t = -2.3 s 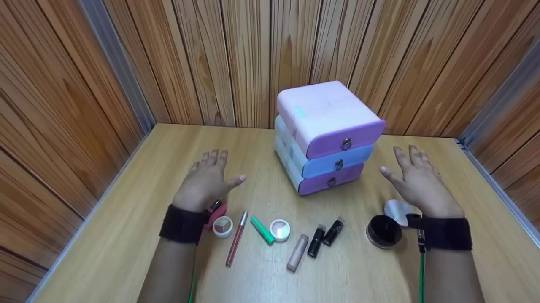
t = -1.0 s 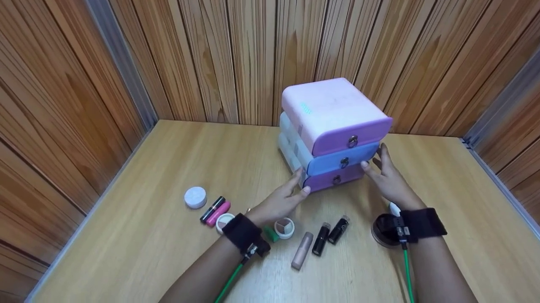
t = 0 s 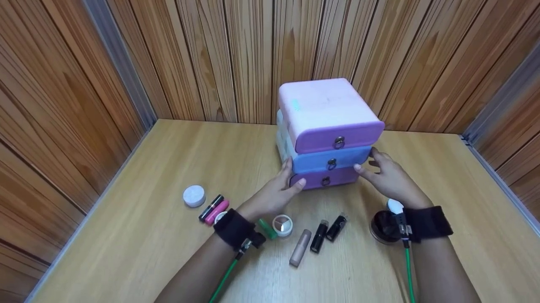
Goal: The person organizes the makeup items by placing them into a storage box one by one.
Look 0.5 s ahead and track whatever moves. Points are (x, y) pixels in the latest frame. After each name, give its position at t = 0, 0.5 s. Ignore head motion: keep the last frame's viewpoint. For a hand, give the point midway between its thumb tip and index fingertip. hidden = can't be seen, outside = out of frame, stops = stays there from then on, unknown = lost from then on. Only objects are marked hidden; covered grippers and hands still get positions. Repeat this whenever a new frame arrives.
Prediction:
purple drawer with ring pull: (339, 139) (319, 138)
blue drawer with ring pull: (332, 161) (314, 159)
left hand: (299, 169) (284, 158)
right hand: (365, 155) (349, 161)

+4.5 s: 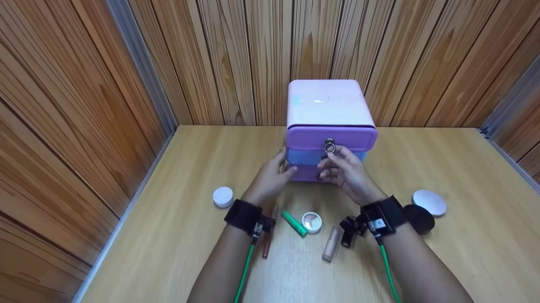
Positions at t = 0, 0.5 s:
purple drawer with ring pull: (331, 140) (333, 153)
right hand: (332, 153) (332, 178)

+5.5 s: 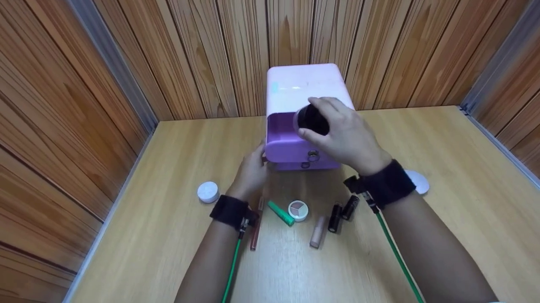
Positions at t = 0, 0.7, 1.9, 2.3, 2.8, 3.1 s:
round black powder jar: (311, 121) (297, 125) (297, 135) stops
right hand: (308, 116) (292, 120) (290, 131) (301, 126) (337, 113) (369, 109)

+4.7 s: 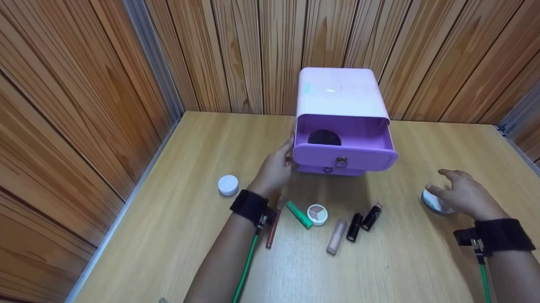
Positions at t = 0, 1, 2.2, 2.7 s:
round silver compact: (437, 200) (435, 197) (435, 161) (420, 143)
right hand: (437, 178) (430, 195) (426, 158) (413, 139)

